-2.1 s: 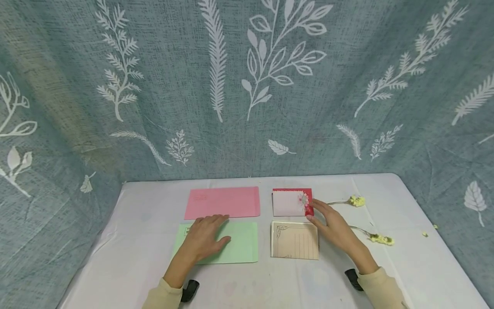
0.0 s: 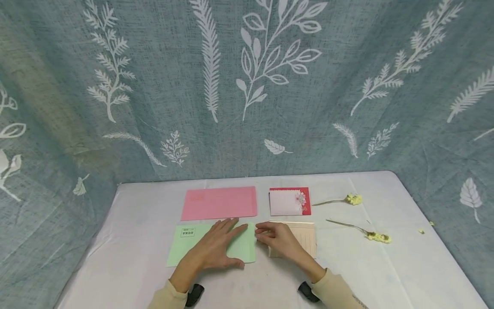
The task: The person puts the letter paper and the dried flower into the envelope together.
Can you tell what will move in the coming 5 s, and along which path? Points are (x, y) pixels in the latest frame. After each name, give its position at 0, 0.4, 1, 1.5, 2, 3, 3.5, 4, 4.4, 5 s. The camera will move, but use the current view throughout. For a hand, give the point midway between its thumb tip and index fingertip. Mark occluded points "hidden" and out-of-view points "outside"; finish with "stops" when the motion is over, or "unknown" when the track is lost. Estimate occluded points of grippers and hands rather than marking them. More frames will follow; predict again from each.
beige lined letter paper: (293, 240) (293, 240) (293, 240) (293, 240) (293, 240) (305, 238) stops
right hand: (247, 229) (244, 235) (240, 243) (238, 244) (238, 244) (253, 235) (278, 221) (308, 214) (324, 223) (317, 232)

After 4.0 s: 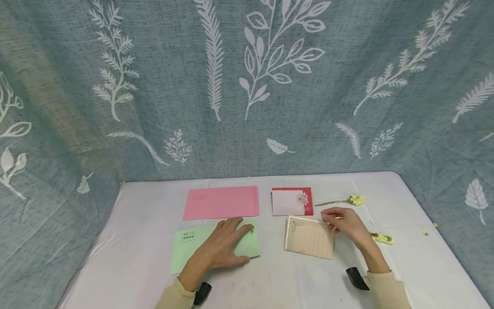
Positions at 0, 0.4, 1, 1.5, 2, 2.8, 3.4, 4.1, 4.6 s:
beige lined letter paper: (310, 237) (310, 237) (310, 237) (309, 235) (307, 231) (302, 230) (289, 228) (283, 232) (282, 232)
right hand: (310, 214) (326, 223) (320, 232) (317, 228) (313, 223) (308, 216) (298, 218) (290, 221) (288, 219)

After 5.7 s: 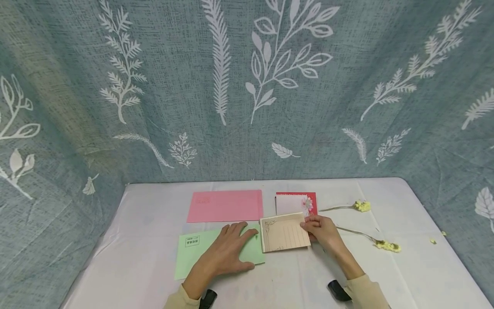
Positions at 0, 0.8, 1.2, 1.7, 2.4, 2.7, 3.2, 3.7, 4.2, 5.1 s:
beige lined letter paper: (284, 233) (280, 237) (278, 241) (269, 240) (261, 243) (259, 244) (264, 244) (264, 245) (263, 246) (266, 261)
right hand: (291, 221) (287, 226) (283, 228) (275, 231) (270, 234) (266, 236) (263, 237) (259, 238) (254, 239) (249, 244)

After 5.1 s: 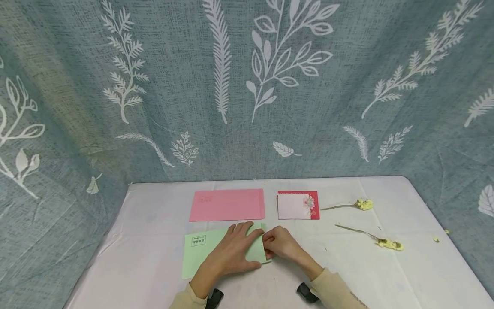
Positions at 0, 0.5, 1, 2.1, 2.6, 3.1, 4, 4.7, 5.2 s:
yellow dried flower with stem: (374, 236) (374, 236) (374, 236) (374, 236) (374, 236) (371, 233) (345, 229) (316, 226) (304, 229)
right hand: (251, 242) (268, 233) (303, 223) (368, 227) (373, 233) (376, 241) (351, 231) (320, 225) (310, 227)

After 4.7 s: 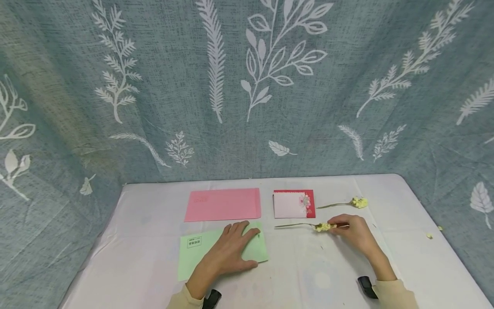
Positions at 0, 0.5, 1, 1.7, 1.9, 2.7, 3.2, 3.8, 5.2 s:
yellow dried flower with stem: (311, 225) (299, 228) (287, 231) (272, 231) (268, 232) (264, 237) (264, 241) (263, 241) hidden
right hand: (316, 224) (306, 226) (294, 228) (281, 228) (277, 227) (264, 233) (260, 234) (260, 238) (252, 234)

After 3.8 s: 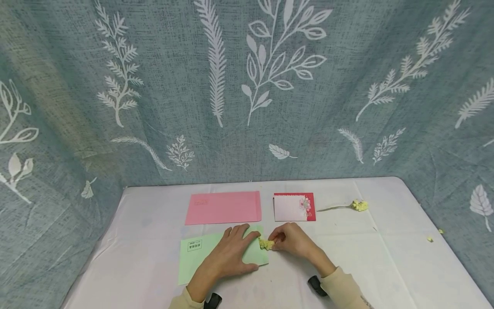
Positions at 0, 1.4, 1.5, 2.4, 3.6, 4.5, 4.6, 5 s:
left hand: (250, 247) (250, 248) (250, 248) (250, 243) (244, 206) stops
right hand: (261, 241) (253, 237) (253, 237) (255, 215) (248, 203) (249, 201) (255, 199) (280, 192)

